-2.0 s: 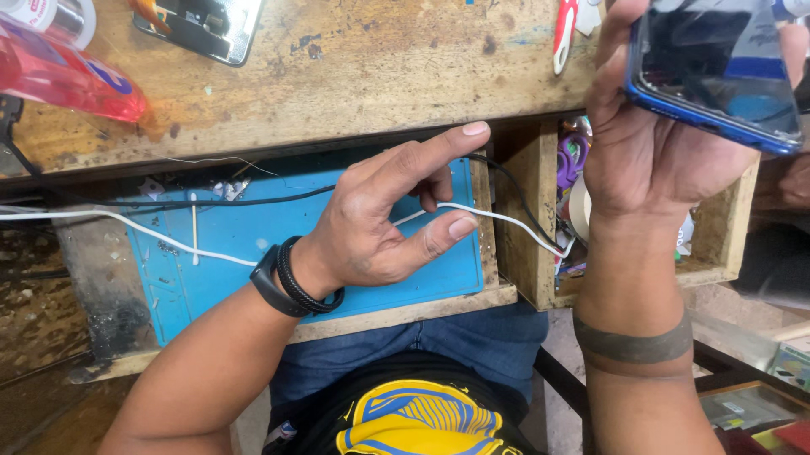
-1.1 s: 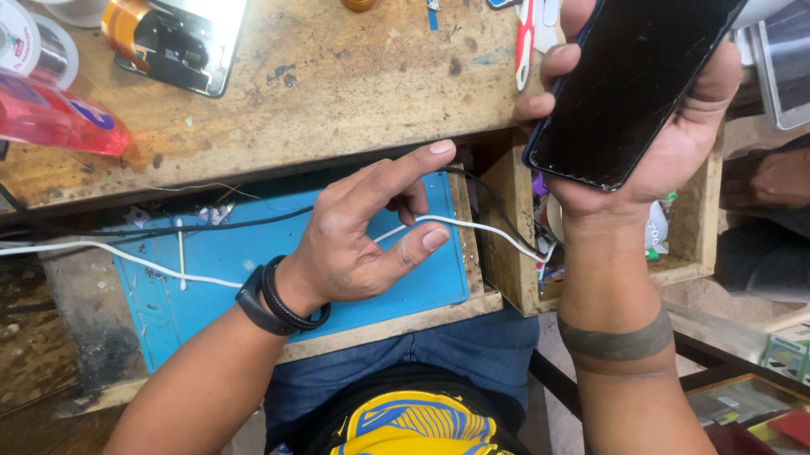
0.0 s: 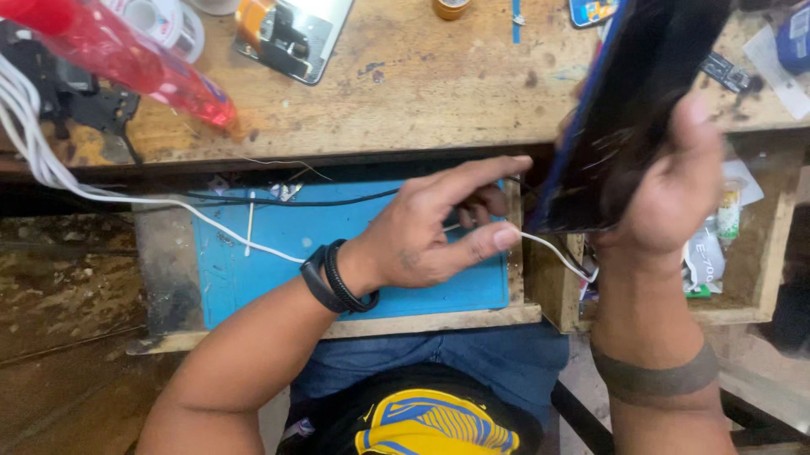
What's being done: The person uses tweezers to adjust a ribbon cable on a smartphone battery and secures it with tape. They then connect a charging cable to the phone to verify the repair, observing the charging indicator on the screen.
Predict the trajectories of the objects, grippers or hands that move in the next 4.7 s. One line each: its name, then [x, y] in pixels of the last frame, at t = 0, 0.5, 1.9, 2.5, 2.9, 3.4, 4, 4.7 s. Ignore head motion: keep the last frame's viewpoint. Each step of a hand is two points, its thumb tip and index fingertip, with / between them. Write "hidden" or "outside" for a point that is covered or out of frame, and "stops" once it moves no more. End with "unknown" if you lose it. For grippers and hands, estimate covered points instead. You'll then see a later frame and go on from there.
blue smartphone with black screen: [633, 107] [443, 154] [509, 154] [518, 122] [508, 112] [512, 59] [510, 27] outside
white charging cable: [456, 226] [456, 226] [569, 264] [500, 274] [488, 264] [469, 218] [453, 237] [404, 281]
left hand: [506, 235]/[515, 162] [440, 155]/[441, 137] [521, 227]/[520, 186] [518, 144]/[535, 148] [515, 143]/[526, 146] [528, 93]/[523, 70] [520, 69]/[523, 51] [546, 88]/[548, 44]

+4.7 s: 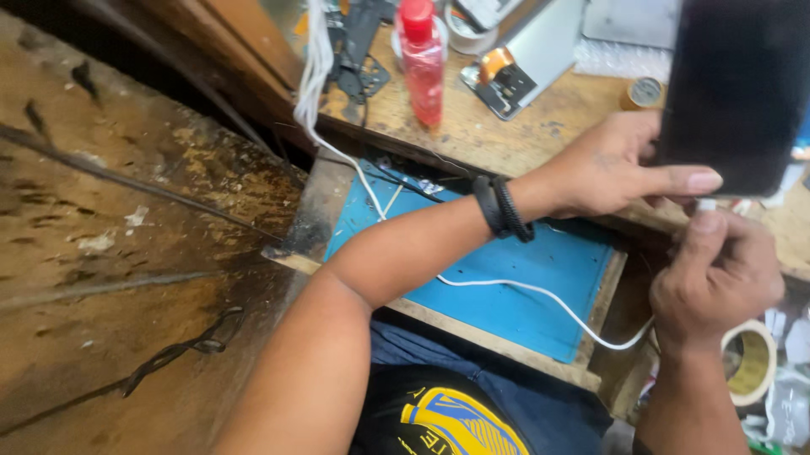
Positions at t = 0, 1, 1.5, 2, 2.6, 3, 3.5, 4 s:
blue smartphone with black screen: [734, 91] [752, 98] [775, 98] [777, 82] [791, 82] [794, 83] [789, 81] [798, 86]
left hand: [703, 180]/[712, 158] [714, 186]/[734, 153] [717, 182]/[732, 157] [718, 179]/[738, 150] [723, 186]/[745, 155] [725, 187]/[749, 154] stops
right hand: [711, 216]/[697, 225] [760, 215]/[774, 193] [760, 212]/[781, 204] [759, 217]/[784, 203] [768, 218]/[790, 205] [773, 216]/[791, 207] stops

